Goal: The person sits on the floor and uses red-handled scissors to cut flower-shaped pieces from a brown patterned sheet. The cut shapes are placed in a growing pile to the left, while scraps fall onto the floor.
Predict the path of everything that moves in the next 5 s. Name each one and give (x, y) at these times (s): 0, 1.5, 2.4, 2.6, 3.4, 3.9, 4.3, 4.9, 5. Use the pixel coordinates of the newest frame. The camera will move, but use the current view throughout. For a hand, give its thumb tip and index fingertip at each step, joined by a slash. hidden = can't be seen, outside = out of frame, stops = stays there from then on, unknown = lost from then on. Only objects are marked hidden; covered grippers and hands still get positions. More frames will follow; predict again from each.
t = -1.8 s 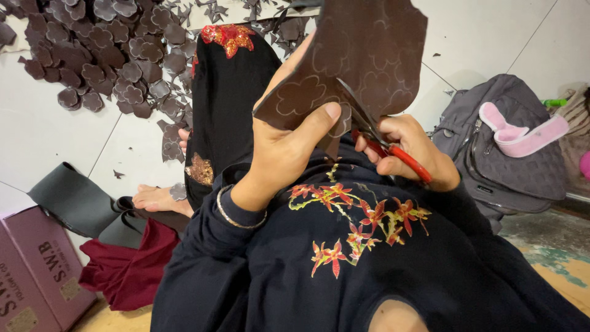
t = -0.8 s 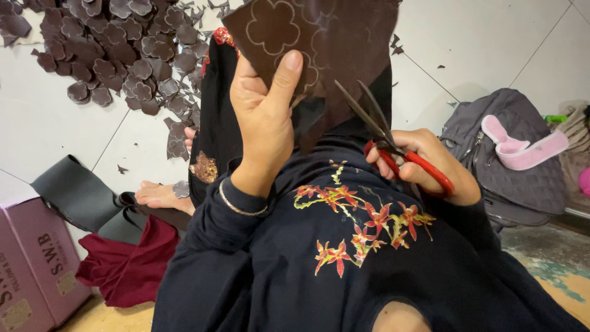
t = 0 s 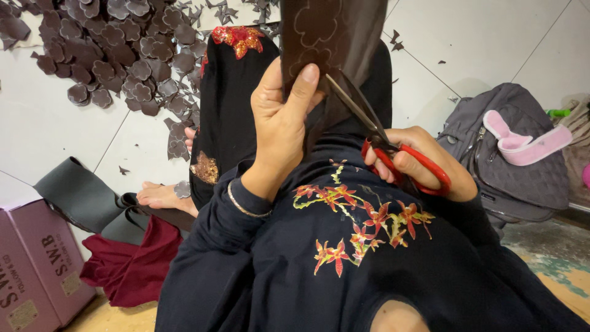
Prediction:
red-handled scissors: (385, 144) (371, 140) stops
brown flower-patterned sheet: (330, 46) (350, 57) (358, 55) (359, 56) (361, 57) (365, 59) (371, 59) (366, 60) (350, 57)
left hand: (310, 71)/(313, 53) (330, 83)/(323, 57) (343, 101)/(327, 72) (344, 101)/(326, 73) (346, 103)/(328, 72) (349, 108)/(332, 75) (349, 110)/(335, 76) (344, 106)/(327, 68) (343, 102)/(327, 68)
right hand: (398, 158)/(373, 165) (386, 153)/(360, 162) (396, 161)/(360, 159) (396, 161)/(363, 162) (392, 168)/(364, 164) (401, 169)/(360, 161) (398, 169)/(361, 162) (393, 167)/(361, 163) (392, 164)/(359, 160)

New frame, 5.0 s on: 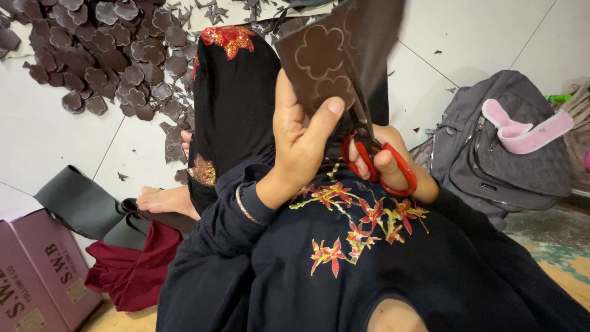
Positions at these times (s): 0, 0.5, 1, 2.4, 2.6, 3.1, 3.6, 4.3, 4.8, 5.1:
red-handled scissors: (370, 138) (370, 140) (382, 138) (382, 143) (384, 143) (389, 146) (389, 148) (390, 142) (393, 146) (394, 147)
brown flower-patterned sheet: (339, 53) (310, 51) (317, 48) (358, 72) (362, 75) (370, 79) (373, 83) (382, 78) (387, 87) (389, 89)
left hand: (335, 100)/(316, 66) (304, 76)/(261, 69) (306, 69)/(258, 24) (332, 92)/(297, 23) (333, 102)/(300, 23) (342, 108)/(310, 21) (346, 114)/(321, 23) (343, 95)/(350, 64) (350, 109)/(361, 67) (352, 111)/(363, 69)
right hand: (387, 161)/(355, 157) (385, 167)/(357, 155) (394, 165)/(375, 158) (387, 172)/(376, 160) (394, 177)/(377, 160) (409, 180)/(383, 165) (408, 179)/(379, 160) (405, 175)/(381, 159) (413, 174)/(378, 161) (418, 175)/(384, 164)

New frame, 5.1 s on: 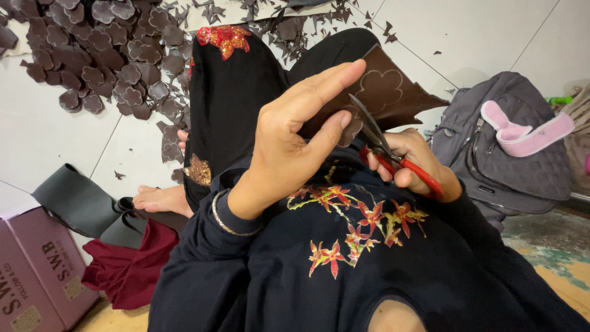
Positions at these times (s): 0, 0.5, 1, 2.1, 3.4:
red-handled scissors: (387, 150) (388, 151) (391, 151) (383, 139) (383, 144)
brown flower-patterned sheet: (378, 94) (376, 93) (374, 95) (371, 82) (350, 103)
left hand: (342, 115)/(351, 74) (343, 116)/(351, 75) (343, 120)/(356, 78) (359, 100)/(346, 60) (345, 115)/(332, 36)
right hand: (410, 180)/(378, 167) (406, 182)/(379, 166) (409, 181)/(385, 167) (388, 170)/(370, 156) (395, 178)/(376, 161)

